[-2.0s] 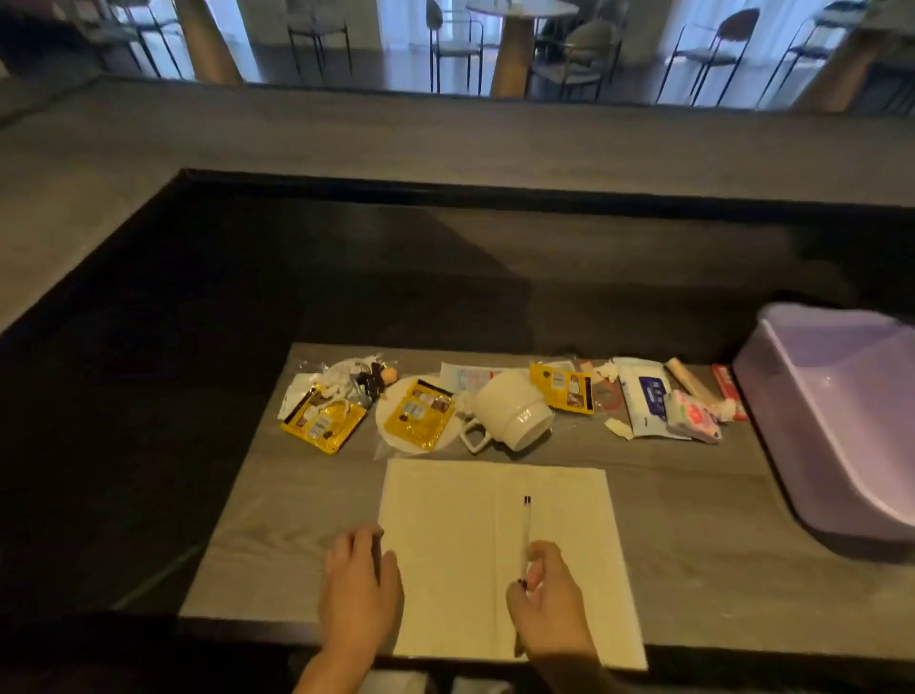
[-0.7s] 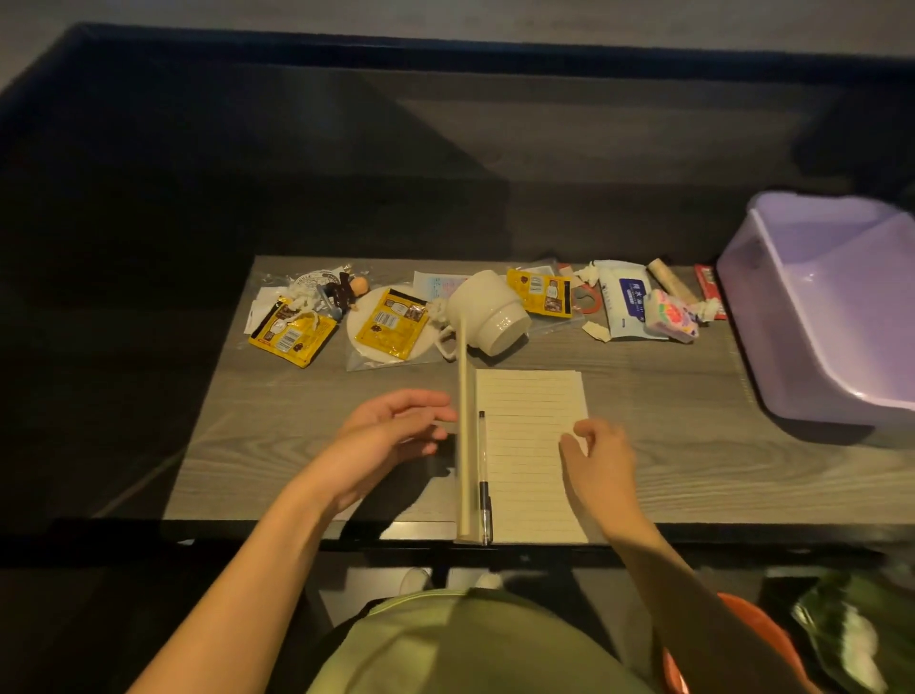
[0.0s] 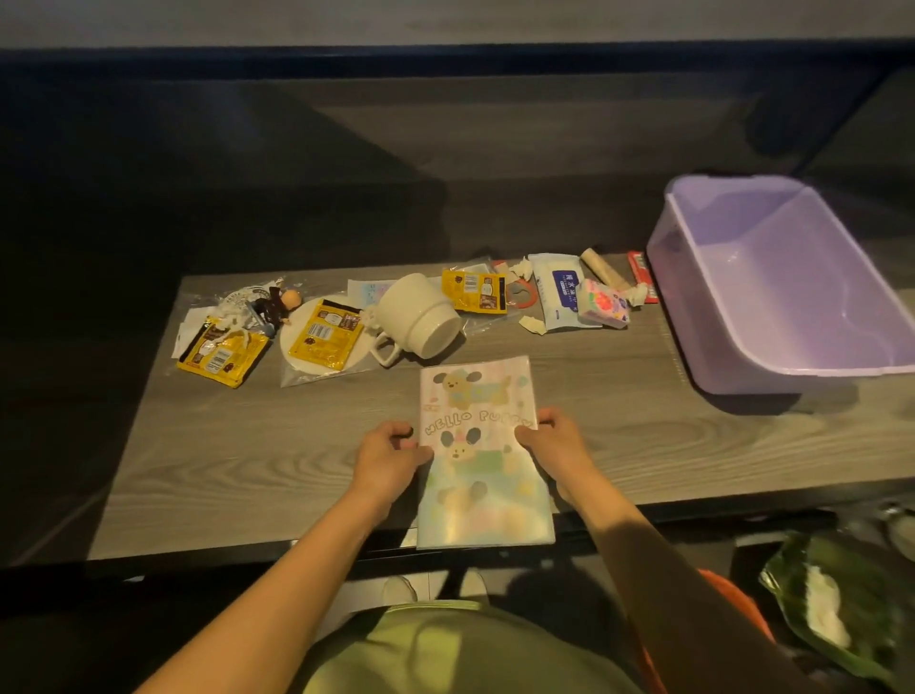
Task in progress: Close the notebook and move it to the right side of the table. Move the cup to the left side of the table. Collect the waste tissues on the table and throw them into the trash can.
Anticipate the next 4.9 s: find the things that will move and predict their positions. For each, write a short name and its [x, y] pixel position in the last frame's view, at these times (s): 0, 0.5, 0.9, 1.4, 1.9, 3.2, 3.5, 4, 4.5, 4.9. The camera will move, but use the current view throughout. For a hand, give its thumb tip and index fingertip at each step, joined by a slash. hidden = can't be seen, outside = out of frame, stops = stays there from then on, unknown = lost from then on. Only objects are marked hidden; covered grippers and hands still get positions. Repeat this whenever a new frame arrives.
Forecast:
pastel puppy notebook: [482, 452] [614, 434] [616, 425] [620, 387] stops
white cup: [417, 318] [417, 318] [417, 318] [417, 318] [417, 317] [100, 500] [102, 510] [93, 520] stops
crumpled white tissue: [232, 316] [232, 316] [232, 316] [232, 316] [232, 316] [232, 316] [232, 316] [232, 316] [232, 316] [216, 302]
left hand: [430, 449]/[414, 429] [566, 435]/[572, 419] [580, 424]/[581, 404] [378, 383]/[385, 377] [376, 350]/[368, 340] [11, 504]/[5, 496] [7, 501]/[1, 486] [61, 360]/[68, 343] [176, 330]/[182, 321] [170, 318]/[177, 310]
right hand: [519, 433]/[524, 423] [663, 413]/[666, 403] [661, 398]/[667, 390] [477, 307]/[482, 297] [385, 328]/[426, 282] [67, 567]/[88, 444] [67, 573]/[84, 449] [168, 443]/[201, 411] [237, 316]/[232, 299] [225, 307]/[216, 297]

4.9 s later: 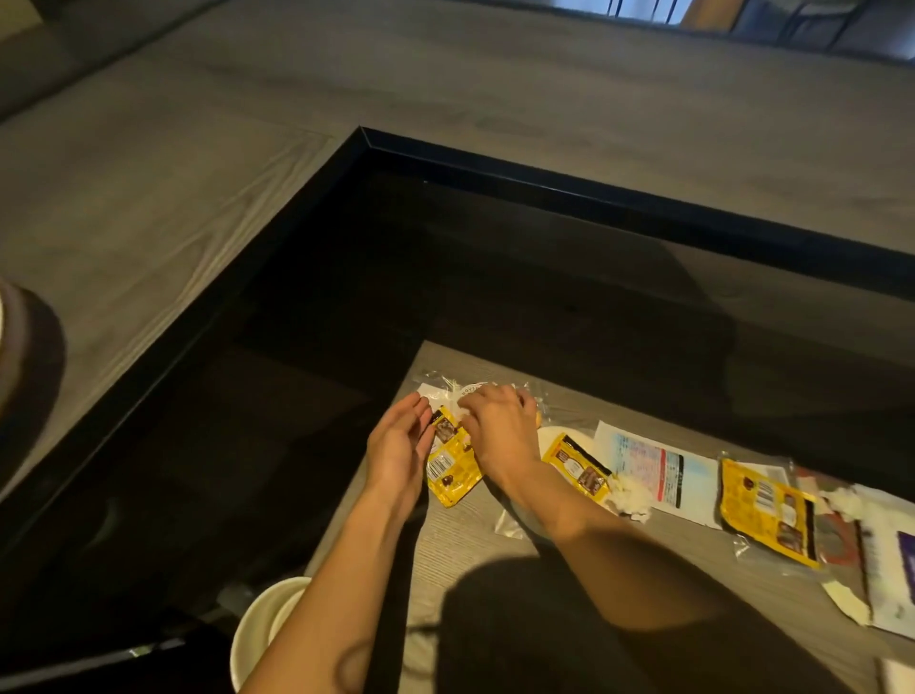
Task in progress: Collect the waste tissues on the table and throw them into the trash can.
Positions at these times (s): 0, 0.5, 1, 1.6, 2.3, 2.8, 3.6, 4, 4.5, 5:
crumpled white tissue: [459, 401] [441, 470] [498, 502] [673, 593] [748, 635] [633, 587] [509, 543] [623, 573] [719, 581] [755, 590]
crumpled white tissue: [629, 498] [629, 498] [628, 494] [631, 504] [631, 504] [631, 504] [606, 503] [633, 555] hidden hidden
crumpled white tissue: [845, 502] [845, 502] [845, 502] [845, 502] [845, 502] [845, 502] [845, 502] [845, 502] [852, 522] [861, 546]
left hand: [418, 412]/[420, 395] [456, 419]/[465, 404] [517, 460]/[522, 442] [711, 561]/[700, 529] [776, 598]/[772, 573] [652, 541]/[651, 519] [520, 495]/[520, 474] [647, 516]/[643, 499] [734, 528]/[741, 518] [777, 536]/[778, 523]
right hand: [467, 412]/[459, 393] [486, 461]/[479, 434] [627, 496]/[612, 485] [736, 586]/[721, 560] [854, 593]/[836, 572] [712, 558]/[697, 547] [587, 504]/[586, 482] [669, 525]/[653, 516] [855, 549]/[855, 472] [848, 535]/[839, 521]

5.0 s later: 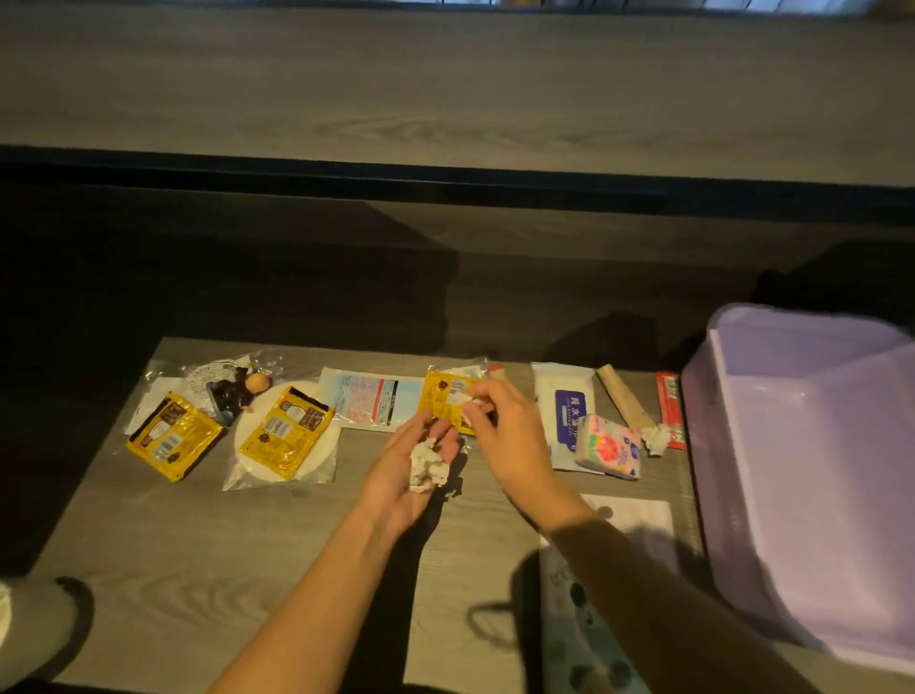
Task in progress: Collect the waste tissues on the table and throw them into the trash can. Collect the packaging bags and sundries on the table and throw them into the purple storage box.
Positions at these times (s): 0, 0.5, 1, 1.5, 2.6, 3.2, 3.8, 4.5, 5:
yellow snack packet: [287, 432] [287, 432] [287, 432] [287, 432] [287, 432] [287, 432] [287, 432] [279, 430] [227, 470]
crumpled white tissue: [426, 468] [510, 477] [540, 473] [614, 576] outside outside hidden hidden hidden
left hand: [429, 418]/[443, 409] [526, 432]/[537, 427] [555, 428]/[564, 423] [655, 527]/[670, 542] outside outside [505, 541]/[520, 546] [184, 459]/[196, 446] [200, 437]/[250, 430]
right hand: [464, 401]/[464, 392] [617, 422]/[617, 400] [651, 460]/[643, 443] [640, 589]/[631, 549] outside outside [527, 589]/[510, 582] [261, 467]/[265, 443] [288, 433]/[290, 404]

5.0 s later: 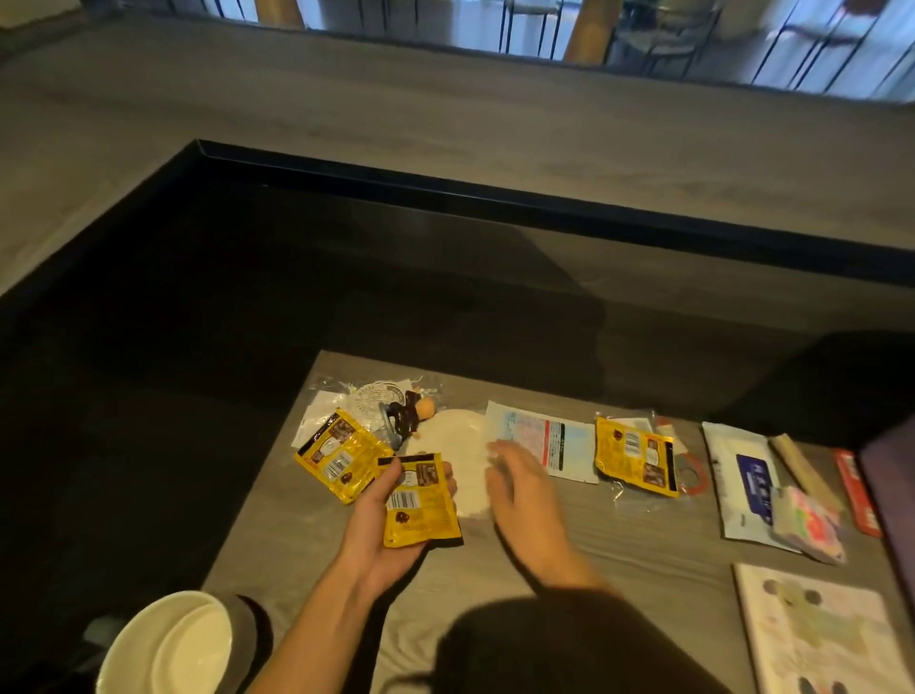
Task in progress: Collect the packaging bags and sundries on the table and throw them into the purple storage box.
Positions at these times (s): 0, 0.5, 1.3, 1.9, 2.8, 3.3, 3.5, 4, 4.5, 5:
yellow snack packet: [419, 501] [445, 486] hidden hidden hidden hidden hidden hidden hidden hidden
yellow snack packet: [636, 456] [636, 456] [610, 433] [567, 493] [569, 511] [576, 511] [576, 478] outside outside outside
light blue flat packet: [543, 441] [515, 411] [547, 514] [598, 551] [627, 571] [635, 574] [652, 572] hidden hidden hidden
small clear bag with white label: hidden hidden [648, 437] [635, 445] [584, 490] [588, 491] [597, 472] outside outside outside
red loop-shaped packaged item: [686, 469] [686, 469] [686, 469] [686, 469] [667, 441] [638, 449] [621, 458] outside outside outside
pink tissue pack: [808, 524] [808, 524] [808, 524] [808, 524] [808, 524] [808, 524] [808, 524] [808, 524] [808, 524] [781, 506]
left hand: [406, 463]/[437, 460] [453, 455]/[469, 440] [540, 477]/[545, 464] [580, 484]/[580, 472] [621, 503]/[624, 490] [638, 502]/[646, 498] [652, 482]/[667, 481] outside outside [681, 437]/[685, 428]
right hand: [486, 468]/[482, 438] [521, 434]/[513, 432] [617, 450]/[612, 436] [623, 479]/[632, 442] [675, 485]/[670, 455] [678, 476]/[673, 464] [667, 488]/[660, 478] outside outside [794, 529]/[794, 471]

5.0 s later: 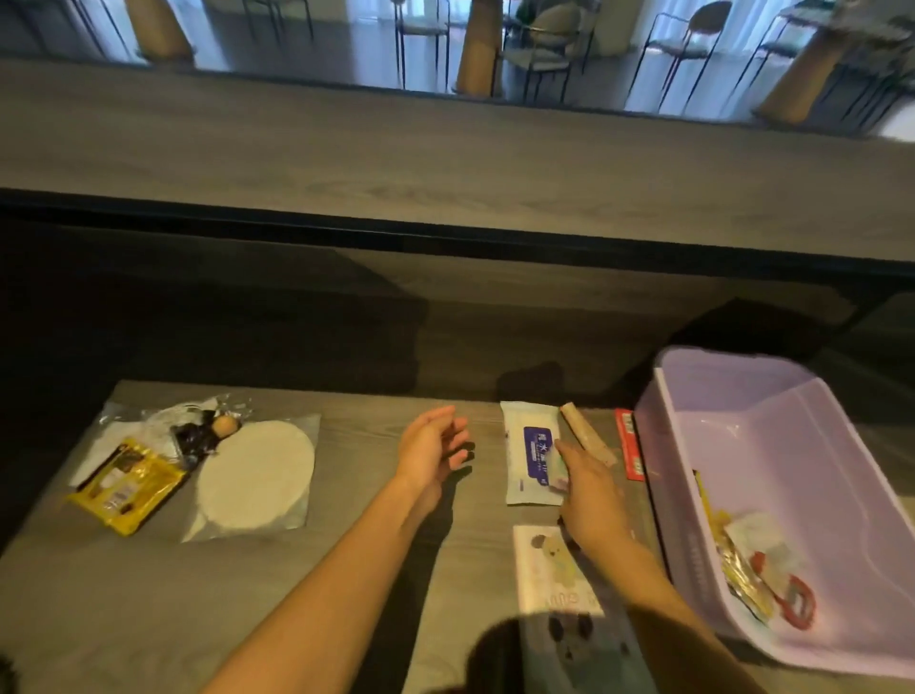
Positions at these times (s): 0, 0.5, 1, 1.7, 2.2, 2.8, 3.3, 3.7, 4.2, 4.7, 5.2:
pink tissue pack: [558, 467] [433, 456] hidden hidden hidden hidden hidden [735, 532] hidden hidden hidden
white and blue wet wipes pack: [530, 452] [532, 432] [453, 448] [498, 466] [514, 461] [508, 471] [689, 425] [756, 556] [756, 556] hidden hidden
tan stick sachet: [586, 432] [586, 432] [586, 432] [563, 437] [510, 445] [505, 454] [715, 419] [741, 554] [741, 554] hidden hidden
red flat packet: [631, 444] [631, 444] [631, 444] [631, 444] [631, 444] [555, 418] [758, 394] [752, 456] [746, 532] hidden hidden
left hand: [451, 418]/[460, 408] [438, 417]/[454, 433] [425, 415]/[468, 432] [506, 449]/[502, 438] [531, 431]/[532, 431] [528, 441]/[518, 440] [754, 417]/[722, 404] [818, 462]/[739, 416] [403, 438]/[411, 428] [141, 473]/[156, 458] [11, 498]/[33, 494]
right hand: [555, 485]/[558, 434] [483, 435]/[504, 415] [437, 472]/[457, 426] [556, 451]/[565, 430] [560, 434]/[559, 420] [551, 440]/[552, 430] [764, 424]/[757, 411] [834, 530]/[828, 519] [500, 475]/[489, 477] [239, 503]/[242, 489] [124, 531]/[105, 494]

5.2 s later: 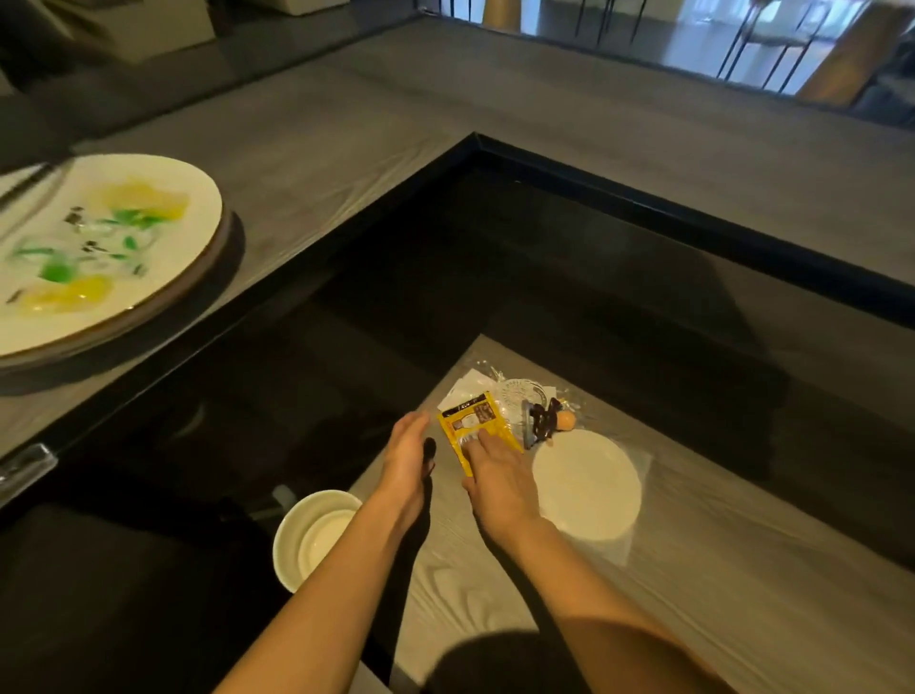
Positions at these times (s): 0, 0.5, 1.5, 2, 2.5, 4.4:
yellow snack packet: [476, 428] [418, 428] [420, 414] [448, 464] [430, 440] outside
round white pad in clear bag: [586, 485] [586, 485] [586, 485] [586, 485] [586, 485] outside
small dark figurine: [548, 421] [548, 421] [548, 421] [548, 421] [530, 432] hidden
clear bag with white card: [466, 391] [466, 391] [455, 436] [487, 427] [472, 472] hidden
clear bag with lace-patterned paper: [518, 399] [518, 399] [515, 400] [461, 427] [459, 439] outside
left hand: [429, 413]/[424, 409] [414, 409]/[423, 403] [449, 424]/[443, 407] [434, 401]/[481, 416] [463, 444]/[456, 422] outside
right hand: [469, 474]/[462, 434] [445, 423]/[439, 410] [520, 438]/[512, 401] [475, 455]/[459, 446] [529, 450]/[525, 413] outside

